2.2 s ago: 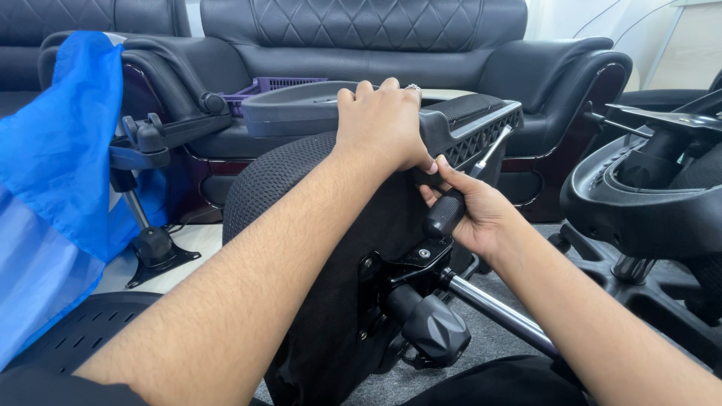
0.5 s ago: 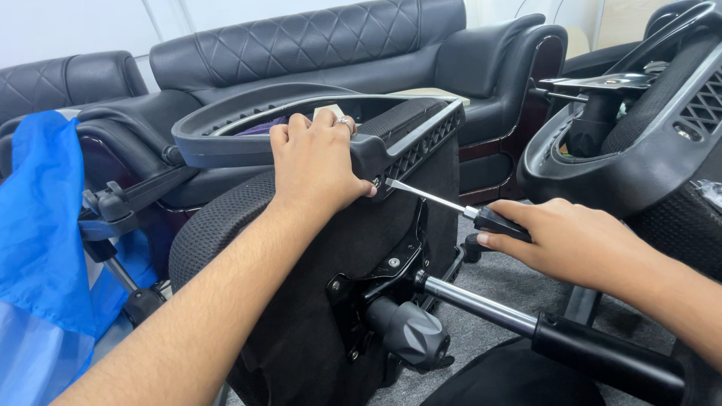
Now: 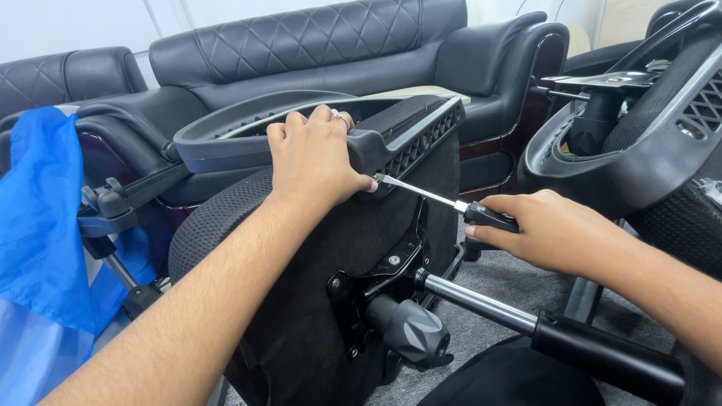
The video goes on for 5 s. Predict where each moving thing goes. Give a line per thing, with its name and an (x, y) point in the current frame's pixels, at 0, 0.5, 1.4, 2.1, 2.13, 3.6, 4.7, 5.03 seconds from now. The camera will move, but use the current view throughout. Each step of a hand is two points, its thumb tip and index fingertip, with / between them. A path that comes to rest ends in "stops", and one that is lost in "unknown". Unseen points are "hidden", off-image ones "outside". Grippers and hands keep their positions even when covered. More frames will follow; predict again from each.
black-handled flathead screwdriver: (469, 210) (474, 201) (474, 193) (474, 203) (475, 203) (476, 190) (477, 186) (478, 179)
right hand: (471, 233)/(487, 208) (478, 226)/(479, 199) (471, 209)/(473, 186) (468, 207)/(466, 216) (472, 208)/(471, 218) (477, 205)/(483, 193) (501, 210)/(499, 184) (499, 199)/(492, 173)

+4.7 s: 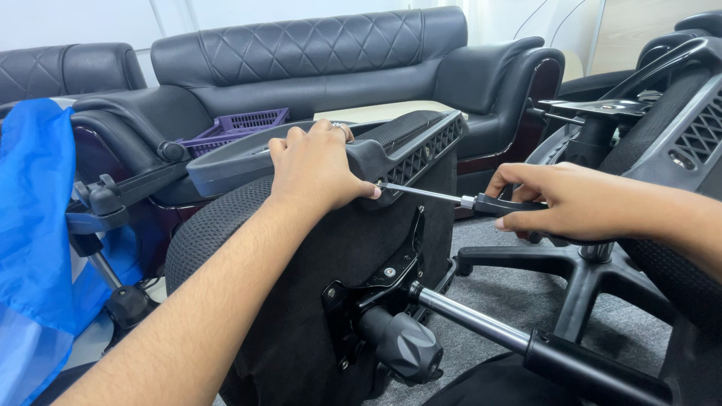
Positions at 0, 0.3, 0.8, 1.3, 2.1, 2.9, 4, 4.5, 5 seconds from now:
black-handled flathead screwdriver: (476, 203) (477, 196) (476, 202) (484, 205) (442, 143) (443, 163) (447, 161) (450, 138) (460, 137)
black plastic chair armrest: (334, 147) (334, 148) (333, 146) (338, 145) (351, 135) (343, 142) (333, 130) (331, 136) (333, 136)
small silver bolt: (380, 185) (379, 185) (377, 182) (382, 178) (380, 148) (386, 163) (396, 176) (397, 180) (398, 184)
left hand: (376, 198)/(344, 142) (376, 198)/(343, 142) (374, 196)/(343, 141) (376, 193)/(340, 140) (354, 150)/(338, 118) (279, 117)/(271, 131) (197, 121)/(196, 124) (199, 129)/(180, 137) (199, 130)/(171, 140)
right hand: (499, 228)/(498, 202) (497, 217)/(491, 190) (480, 209)/(476, 206) (492, 209)/(509, 235) (400, 155)/(414, 164) (397, 158)/(395, 165) (398, 180)/(417, 178) (397, 185)/(418, 170) (406, 180)/(428, 166)

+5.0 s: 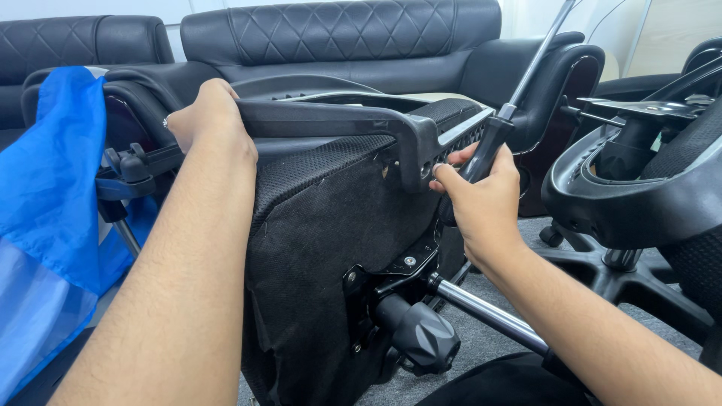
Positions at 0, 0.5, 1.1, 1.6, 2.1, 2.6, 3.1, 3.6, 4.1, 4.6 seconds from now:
black-handled flathead screwdriver: (500, 125) (430, 92) (406, 113) (399, 111) (398, 109) (414, 102) (460, 127) stops
black plastic chair armrest: (363, 117) (353, 123) (352, 127) (349, 128) (349, 132) (352, 131) (359, 124) (356, 127) (353, 115) (353, 125)
small silver bolt: (429, 170) (428, 175) (424, 182) (421, 181) (420, 183) (425, 176) (421, 172) (412, 173) stops
left hand: (232, 101)/(203, 109) (229, 101)/(199, 113) (223, 99)/(200, 114) (221, 105)/(212, 122) (219, 107)/(212, 123) (224, 108)/(218, 127) (218, 105)/(205, 123) (231, 110)/(215, 117) (223, 83)/(225, 93) (223, 105)/(216, 125)
right hand: (438, 167)/(462, 154) (449, 143)/(446, 133) (445, 138)/(418, 140) (436, 141)/(407, 142) (434, 141)/(408, 145) (433, 147)/(409, 134) (424, 168)/(441, 160) (416, 175)/(431, 159) stops

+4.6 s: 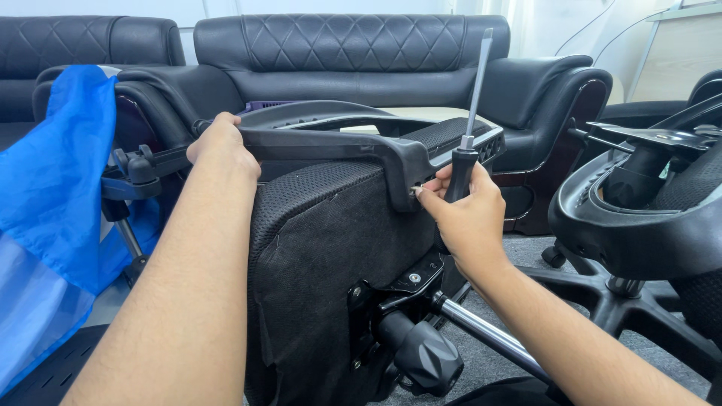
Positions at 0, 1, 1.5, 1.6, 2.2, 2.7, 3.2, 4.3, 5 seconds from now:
black-handled flathead screwdriver: (465, 153) (461, 155) (456, 160) (451, 163) (464, 160) (451, 161) (455, 164) (457, 161) (466, 162)
left hand: (237, 116)/(228, 134) (231, 114)/(229, 128) (231, 107)/(227, 126) (230, 108)/(227, 125) (231, 101)/(231, 108) (233, 98)/(228, 106) (231, 89)/(227, 96) stops
right hand: (420, 191)/(438, 177) (416, 190)/(434, 182) (417, 191)/(434, 186) (416, 198)/(430, 185) (419, 191)/(437, 188) (415, 192)/(431, 188) (413, 196)/(428, 188) (415, 190)/(430, 185) (416, 184)/(425, 183)

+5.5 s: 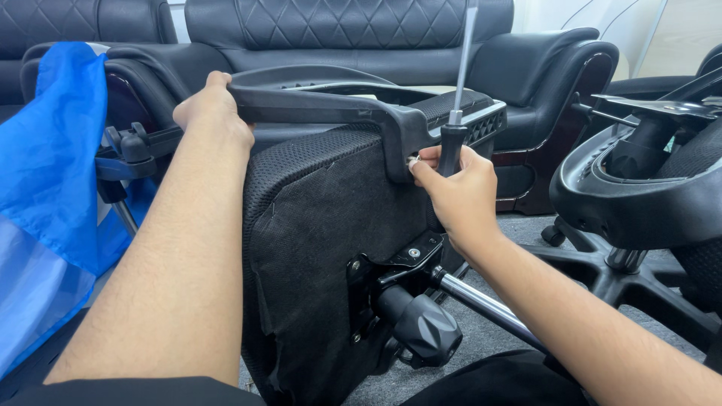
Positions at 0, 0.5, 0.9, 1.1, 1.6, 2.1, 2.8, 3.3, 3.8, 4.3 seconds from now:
black-handled flathead screwdriver: (453, 130) (444, 141) (443, 139) (445, 137) (451, 139) (452, 139) (449, 134) (461, 127) (449, 132) (452, 136)
left hand: (223, 74)/(222, 88) (220, 62)/(219, 69) stops

